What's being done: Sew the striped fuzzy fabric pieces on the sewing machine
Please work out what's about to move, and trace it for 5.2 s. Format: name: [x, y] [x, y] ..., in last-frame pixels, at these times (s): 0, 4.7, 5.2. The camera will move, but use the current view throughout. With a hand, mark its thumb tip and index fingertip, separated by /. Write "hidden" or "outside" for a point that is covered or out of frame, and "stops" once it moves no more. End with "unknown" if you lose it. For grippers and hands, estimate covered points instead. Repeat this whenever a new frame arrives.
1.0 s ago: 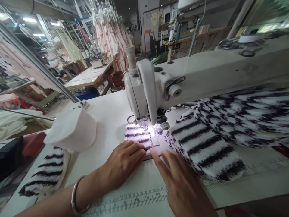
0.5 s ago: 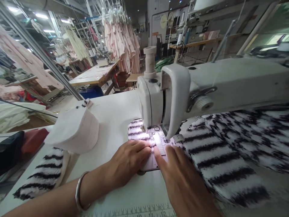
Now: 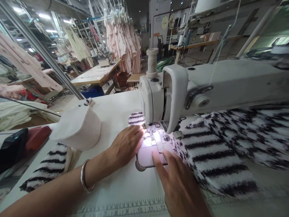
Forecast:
striped fuzzy fabric piece: [137, 122] [41, 169] [41, 169]
striped fuzzy fabric piece: [213, 159] [164, 197] [142, 167]
left hand: [142, 138]/[143, 140] [163, 195]/[162, 179] [133, 158]/[132, 157]

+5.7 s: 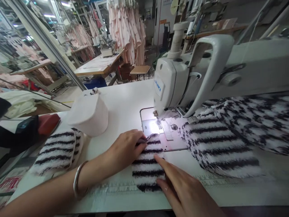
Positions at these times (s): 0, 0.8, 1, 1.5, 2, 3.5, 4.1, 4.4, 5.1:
striped fuzzy fabric piece: [148, 164] [147, 159] [148, 159] [158, 153] [158, 145] [155, 140] [150, 123] [150, 124] [150, 128]
left hand: [145, 142]/[145, 140] [147, 138]/[145, 139] [145, 136]/[144, 132] [155, 149]/[165, 138] [152, 139]/[163, 130] [155, 156]/[165, 156] [154, 133]/[160, 132] [154, 134]/[159, 130] [155, 133]/[156, 133]
right hand: [162, 175]/[154, 155] [166, 167]/[157, 149] [164, 165]/[159, 149] [172, 156]/[160, 142] [176, 148]/[159, 134] [177, 180]/[163, 160] [177, 152]/[159, 136] [180, 144]/[162, 132] [180, 144]/[162, 131]

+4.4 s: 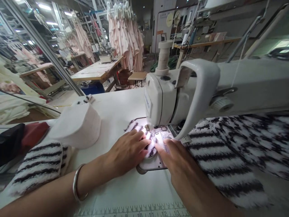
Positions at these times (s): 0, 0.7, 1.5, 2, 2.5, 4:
striped fuzzy fabric piece: [142, 137] [143, 142] [144, 147] [146, 147] [145, 147] [138, 121]
left hand: [147, 149]/[152, 144] [148, 148]/[149, 147] [146, 158]/[154, 150] [151, 168]/[153, 162] [146, 170]/[154, 169] [142, 135]/[144, 139]
right hand: [173, 161]/[155, 146] [173, 161]/[155, 145] [168, 160]/[151, 146] [193, 199]/[167, 168] [180, 196]/[157, 164] [172, 182]/[154, 162]

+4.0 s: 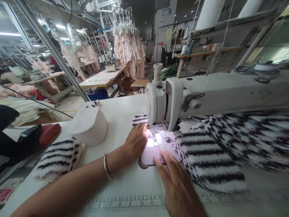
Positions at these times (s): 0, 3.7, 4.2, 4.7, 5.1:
striped fuzzy fabric piece: [140, 122] [84, 157] stops
striped fuzzy fabric piece: [209, 162] [209, 162] [219, 156] [156, 197] [147, 173]
white lining piece: [85, 119] [80, 114] [159, 210] hidden hidden
left hand: [144, 135]/[146, 139] [83, 110]/[84, 113] [187, 191]/[185, 193] [155, 171]/[157, 161] [143, 160]/[139, 157]

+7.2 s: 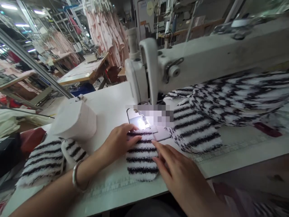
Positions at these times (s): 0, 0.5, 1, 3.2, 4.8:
striped fuzzy fabric piece: [142, 156] [146, 153] [145, 153] [143, 158] [155, 143]
left hand: [139, 136]/[137, 130] [144, 148]/[152, 138] [137, 142]/[136, 138] [132, 133]/[131, 129] [133, 129]/[136, 122]
right hand: [159, 156]/[152, 142] [159, 157]/[149, 145] [158, 144]/[156, 130] unknown

